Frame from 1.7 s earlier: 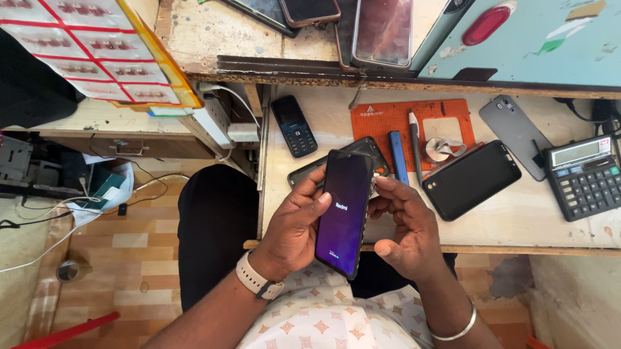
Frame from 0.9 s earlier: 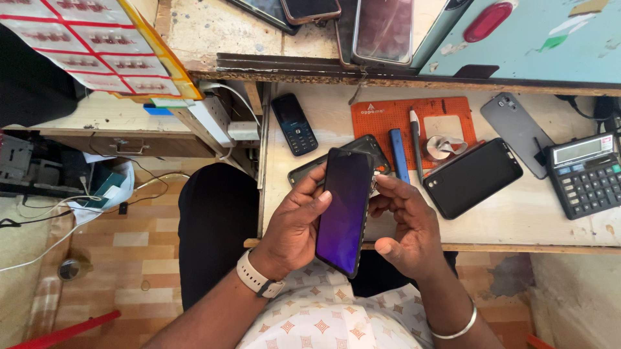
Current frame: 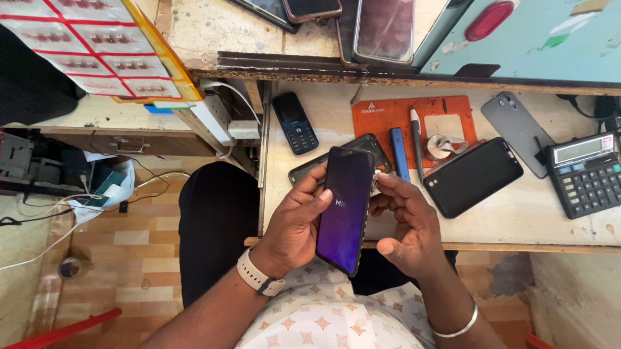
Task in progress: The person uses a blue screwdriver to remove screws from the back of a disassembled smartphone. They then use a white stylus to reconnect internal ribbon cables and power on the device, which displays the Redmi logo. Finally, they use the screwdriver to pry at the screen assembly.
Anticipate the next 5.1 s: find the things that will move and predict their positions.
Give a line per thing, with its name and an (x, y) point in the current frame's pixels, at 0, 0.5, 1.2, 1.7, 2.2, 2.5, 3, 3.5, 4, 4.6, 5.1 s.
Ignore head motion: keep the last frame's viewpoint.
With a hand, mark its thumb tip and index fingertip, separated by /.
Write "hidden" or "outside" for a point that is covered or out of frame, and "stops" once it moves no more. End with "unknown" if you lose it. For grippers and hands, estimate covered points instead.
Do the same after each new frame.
disassembled Redmi smartphone: (345, 210) (310, 203) (299, 209) (297, 208) (295, 204) (295, 208) (302, 274) (299, 270) (308, 215) (338, 209) (350, 206)
left hand: (328, 194)/(342, 162) (293, 181)/(340, 172) (278, 177)/(338, 184) (278, 175)/(337, 184) (260, 169)/(328, 181) (265, 172)/(330, 185) (275, 258)/(325, 254) (275, 256)/(327, 255) (288, 175)/(344, 187) (329, 195)/(340, 168) (336, 198)/(349, 163)
right hand: (388, 254)/(382, 176) (352, 284)/(361, 190) (325, 291)/(351, 207) (331, 293)/(355, 207) (284, 268)/(287, 169) (280, 298)/(275, 197) (337, 270)/(331, 253) (344, 273)/(340, 254) (361, 224)/(361, 198) (372, 190)/(377, 176) (383, 186)/(392, 155)

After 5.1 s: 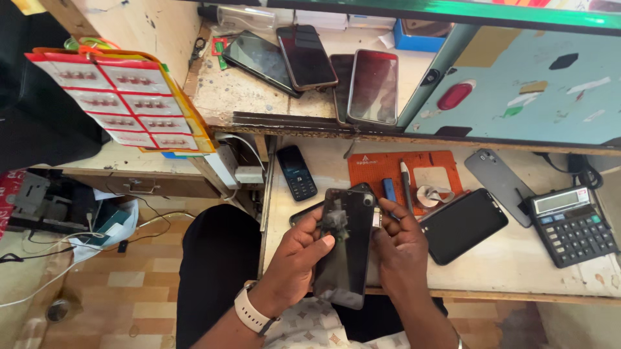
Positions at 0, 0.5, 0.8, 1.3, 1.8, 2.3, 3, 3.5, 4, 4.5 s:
disassembled Redmi smartphone: (344, 247) (342, 245) (341, 246) (340, 245) (327, 247) (303, 244) (311, 248) (317, 248) (323, 248) (325, 250)
left hand: (332, 239)/(343, 208) (328, 237)/(339, 209) (328, 239)/(339, 209) (324, 240)/(336, 206) (314, 229)/(335, 212) (273, 213)/(341, 223) (290, 216)/(341, 225) (295, 217)/(340, 219) (299, 218)/(347, 223) (302, 219)/(348, 224)
right hand: (374, 230)/(381, 202) (369, 234)/(376, 202) (368, 235)/(376, 203) (369, 235)/(373, 205) (367, 249)/(379, 199) (345, 248)/(358, 209) (345, 228)/(349, 204) (350, 219)/(351, 206) (352, 224)/(358, 215) (361, 221)/(360, 213)

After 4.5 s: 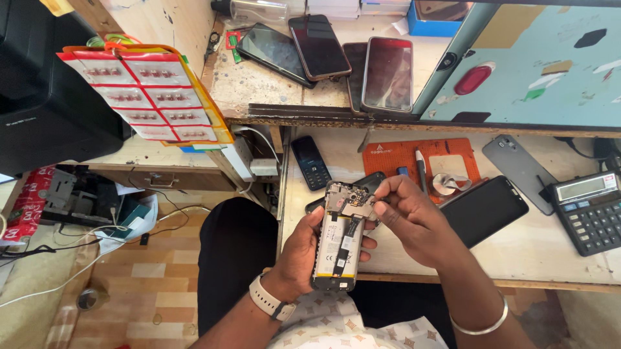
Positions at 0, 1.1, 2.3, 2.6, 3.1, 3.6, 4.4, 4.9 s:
left hand: (318, 206)/(365, 211) (320, 206)/(367, 212) (322, 206)/(366, 211) (322, 206)/(368, 214) (321, 206)/(368, 216) (326, 210)/(366, 219) (328, 209)/(365, 219) (333, 216)/(370, 222)
right hand: (379, 208)/(377, 200) (372, 207)/(376, 200) (370, 214)/(370, 178) (373, 215)/(378, 187) (373, 216)/(378, 193) (366, 217)/(370, 189) (365, 214)/(368, 188) (376, 218)/(378, 194)

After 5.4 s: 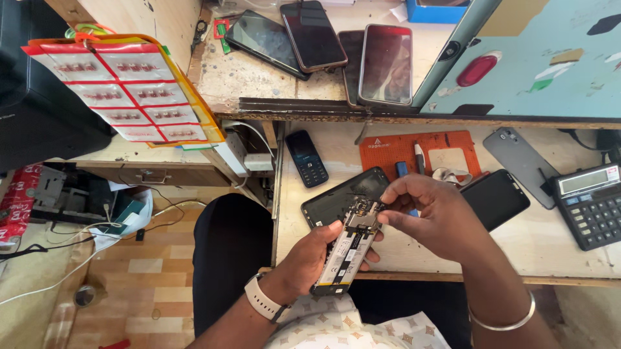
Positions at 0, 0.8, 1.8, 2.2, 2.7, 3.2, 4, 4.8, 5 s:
left hand: (337, 220)/(373, 224) (334, 218)/(371, 231) (334, 216)/(369, 230) (330, 211)/(368, 220) (328, 214)/(367, 217) (341, 231)/(362, 215) (331, 217)/(338, 199) stops
right hand: (382, 219)/(385, 204) (372, 229)/(381, 199) (368, 226)/(372, 197) (371, 220)/(379, 198) (384, 219)/(384, 200) (378, 217)/(376, 198) (401, 222)/(407, 203) (401, 228)/(409, 221) (400, 228)/(408, 223)

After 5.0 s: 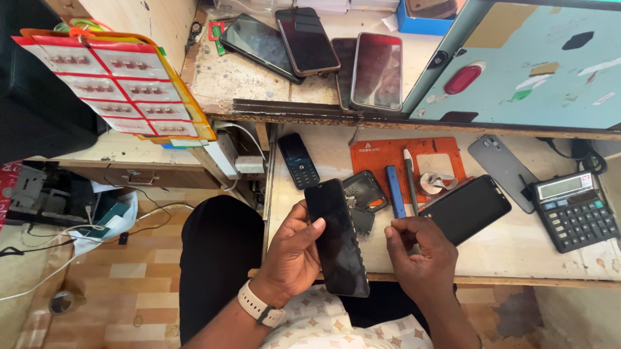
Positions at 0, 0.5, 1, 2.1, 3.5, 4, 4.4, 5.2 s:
blue screwdriver: (395, 193) (395, 193) (396, 189) (442, 214) (423, 210) stops
right hand: (389, 229)/(396, 224) (387, 230)/(394, 227) (397, 208)/(403, 198) (411, 216)/(415, 201) (397, 211)/(397, 200) (397, 210)/(395, 201) (397, 210)/(397, 201) (400, 212)/(400, 201)

